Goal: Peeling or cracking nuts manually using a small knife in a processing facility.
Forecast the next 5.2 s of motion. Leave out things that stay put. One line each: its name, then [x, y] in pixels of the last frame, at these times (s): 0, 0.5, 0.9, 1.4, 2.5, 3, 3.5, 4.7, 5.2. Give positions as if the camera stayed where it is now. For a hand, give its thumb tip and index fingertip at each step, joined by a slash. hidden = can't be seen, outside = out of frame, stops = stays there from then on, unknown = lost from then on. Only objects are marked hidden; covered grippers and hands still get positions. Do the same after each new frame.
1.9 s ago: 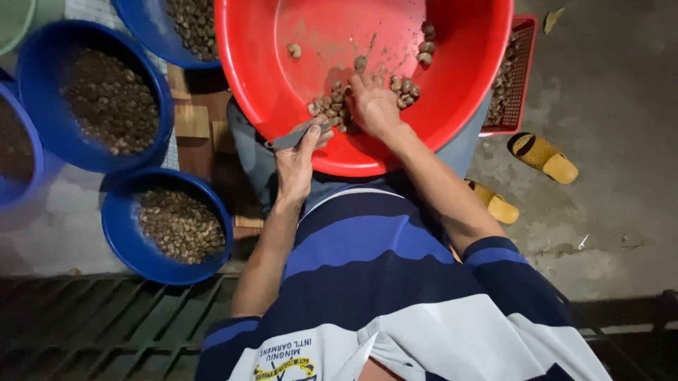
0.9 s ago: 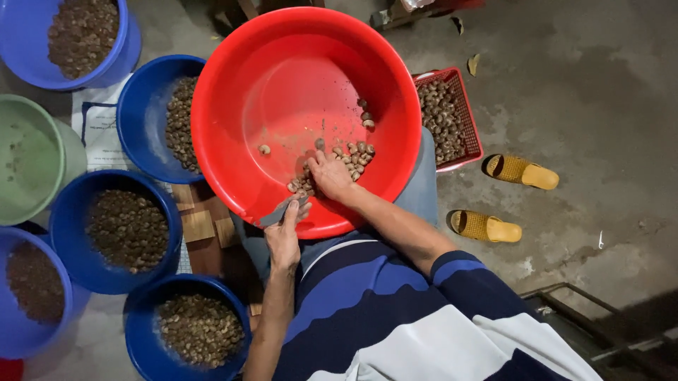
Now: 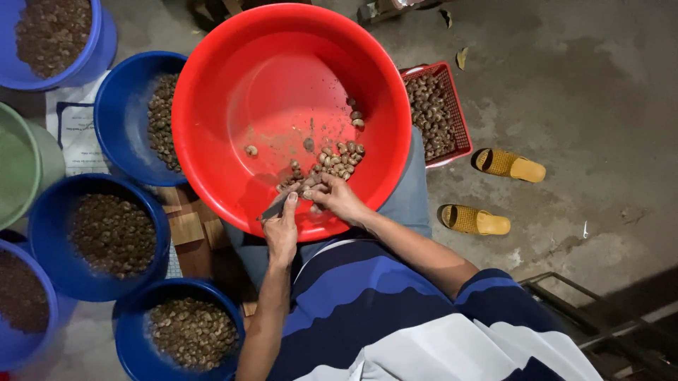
left hand: [298, 192]/[292, 188] [298, 193]/[298, 186] [293, 196]/[294, 187] [287, 192]/[292, 185] [289, 193]/[292, 185] [291, 197]/[294, 189] [294, 198]/[300, 190] [305, 199]/[308, 194] [304, 200]/[308, 197]
right hand: [309, 193]/[308, 184] [310, 195]/[308, 182] [307, 197]/[307, 183] [304, 193]/[307, 181] [301, 195]/[305, 182] [302, 198]/[308, 184] [308, 201]/[315, 186] [318, 204]/[318, 190] [318, 204]/[317, 193]

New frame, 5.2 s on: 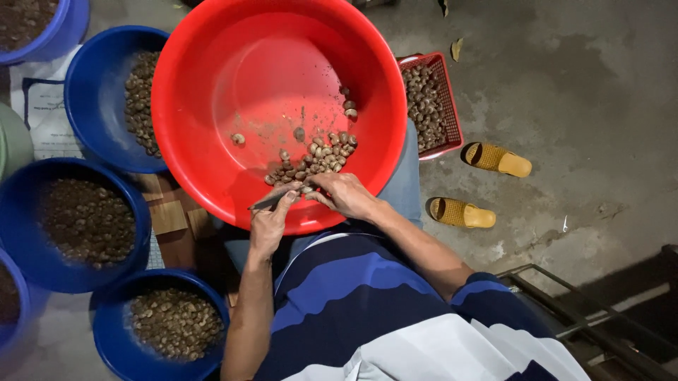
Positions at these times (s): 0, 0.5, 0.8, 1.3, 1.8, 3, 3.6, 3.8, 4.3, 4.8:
small gray knife: [273, 199] [272, 199] [271, 199] [266, 191] [265, 192] [254, 198] [244, 200] [247, 199] [251, 198] [263, 190]
brown cashew nuts, small handful: [307, 189] [306, 192] [307, 192] [305, 183] [300, 171] hidden hidden hidden hidden hidden
left hand: [295, 191]/[299, 188] [292, 192]/[296, 187] [292, 193]/[295, 188] [291, 183]/[296, 178] [287, 179]/[289, 169] [269, 188]/[271, 180] [259, 189]/[258, 180] [262, 188]/[262, 180] [265, 187]/[266, 177] [285, 177]/[288, 168]
right hand: [310, 195]/[308, 184] [309, 198]/[311, 189] [310, 200]/[311, 187] [301, 193]/[303, 176] [300, 173]/[297, 168] [430, 113]/[437, 113] [306, 183]/[298, 169] [310, 186]/[304, 177] [297, 179]/[299, 174] [301, 169]/[300, 163]

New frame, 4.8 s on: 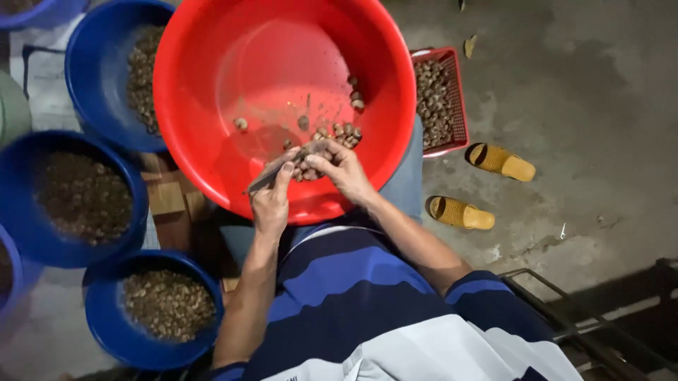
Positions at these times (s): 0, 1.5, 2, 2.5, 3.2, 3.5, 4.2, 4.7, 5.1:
small gray knife: [269, 177] [275, 185] [272, 192] stops
brown cashew nut: [308, 155] [307, 167] [308, 180] [316, 180] stops
left hand: [292, 165]/[295, 156] [294, 175]/[297, 166] [298, 185]/[303, 179] [300, 189]/[303, 183] stops
right hand: [308, 158]/[307, 151] [307, 171]/[308, 159] [309, 185]/[313, 176] [316, 190]/[324, 178] [316, 190]/[324, 182] stops

